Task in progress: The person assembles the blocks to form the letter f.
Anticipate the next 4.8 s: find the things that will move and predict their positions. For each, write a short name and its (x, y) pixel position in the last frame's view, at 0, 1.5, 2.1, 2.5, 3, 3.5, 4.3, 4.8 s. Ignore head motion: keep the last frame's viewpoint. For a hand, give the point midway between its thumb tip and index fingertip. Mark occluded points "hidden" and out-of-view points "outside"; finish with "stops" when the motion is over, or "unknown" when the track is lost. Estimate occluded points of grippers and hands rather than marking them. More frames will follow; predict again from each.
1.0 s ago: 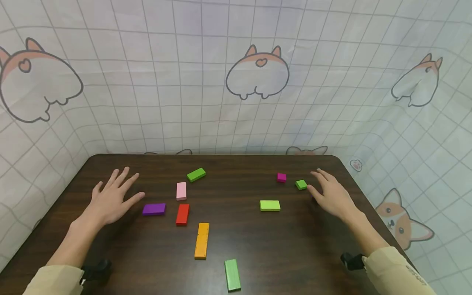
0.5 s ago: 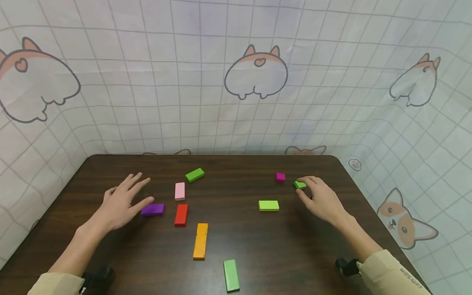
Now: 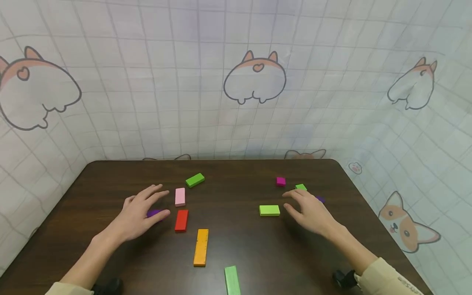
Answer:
light green rectangular block: (232, 281) (232, 281) (232, 281) (232, 281) (232, 281) (233, 280) (232, 271) (229, 260)
left hand: (173, 199) (198, 220) (203, 231) (205, 236) (206, 240) stops
right hand: (282, 198) (254, 228) (241, 252) (235, 265) (236, 272) (235, 275) (235, 266) (233, 256)

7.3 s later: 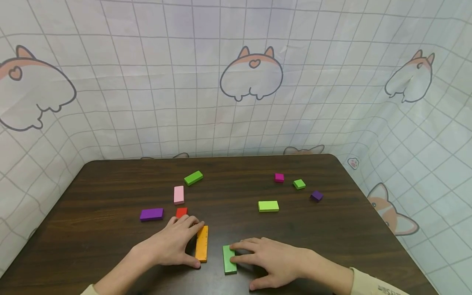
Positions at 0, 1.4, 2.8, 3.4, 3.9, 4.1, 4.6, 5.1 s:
long orange block: (202, 243) (210, 233) (223, 225) stops
left hand: (205, 240) (212, 230) (226, 223) stops

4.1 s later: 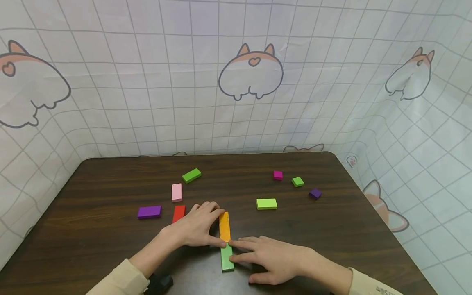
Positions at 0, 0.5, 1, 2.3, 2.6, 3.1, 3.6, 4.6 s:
red rectangular block: (178, 214) (178, 214) (178, 214) (178, 214) (178, 214) (178, 216) (178, 216) (194, 207)
left hand: (226, 225) (226, 225) (226, 223) (189, 209) (185, 209) (182, 212) (183, 214) (198, 205)

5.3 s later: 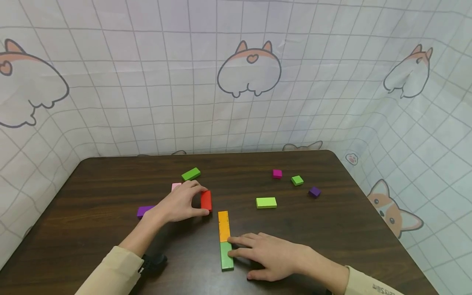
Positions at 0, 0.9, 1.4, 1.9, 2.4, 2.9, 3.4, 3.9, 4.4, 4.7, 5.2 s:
red rectangular block: (206, 202) (217, 198) stops
left hand: (209, 200) (220, 197) (222, 197) (222, 198) (222, 200) (222, 200) (221, 203) (223, 217) (223, 222) unknown

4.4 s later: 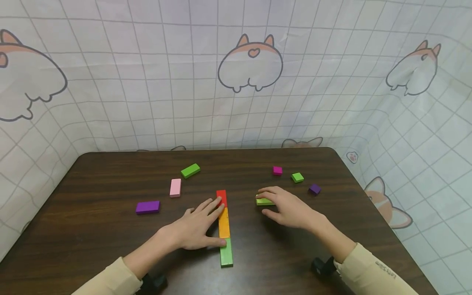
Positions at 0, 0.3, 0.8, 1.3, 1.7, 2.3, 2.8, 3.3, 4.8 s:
lime yellow-green rectangular block: (265, 200) (266, 199) (266, 199) (265, 198) (262, 196) (254, 193) (245, 192) (239, 193) (236, 195)
right hand: (258, 203) (263, 199) (265, 198) (265, 197) (262, 195) (254, 192) (245, 191) (239, 191) (236, 192)

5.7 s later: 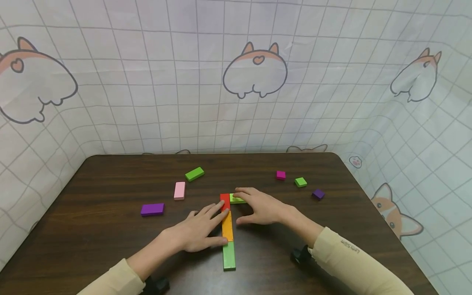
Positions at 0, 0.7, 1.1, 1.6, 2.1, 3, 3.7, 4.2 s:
left hand: (228, 222) (224, 220) (212, 214) (193, 203) (173, 200) (157, 209) (159, 209) (164, 207)
right hand: (234, 207) (230, 218) (225, 221) (223, 223) stops

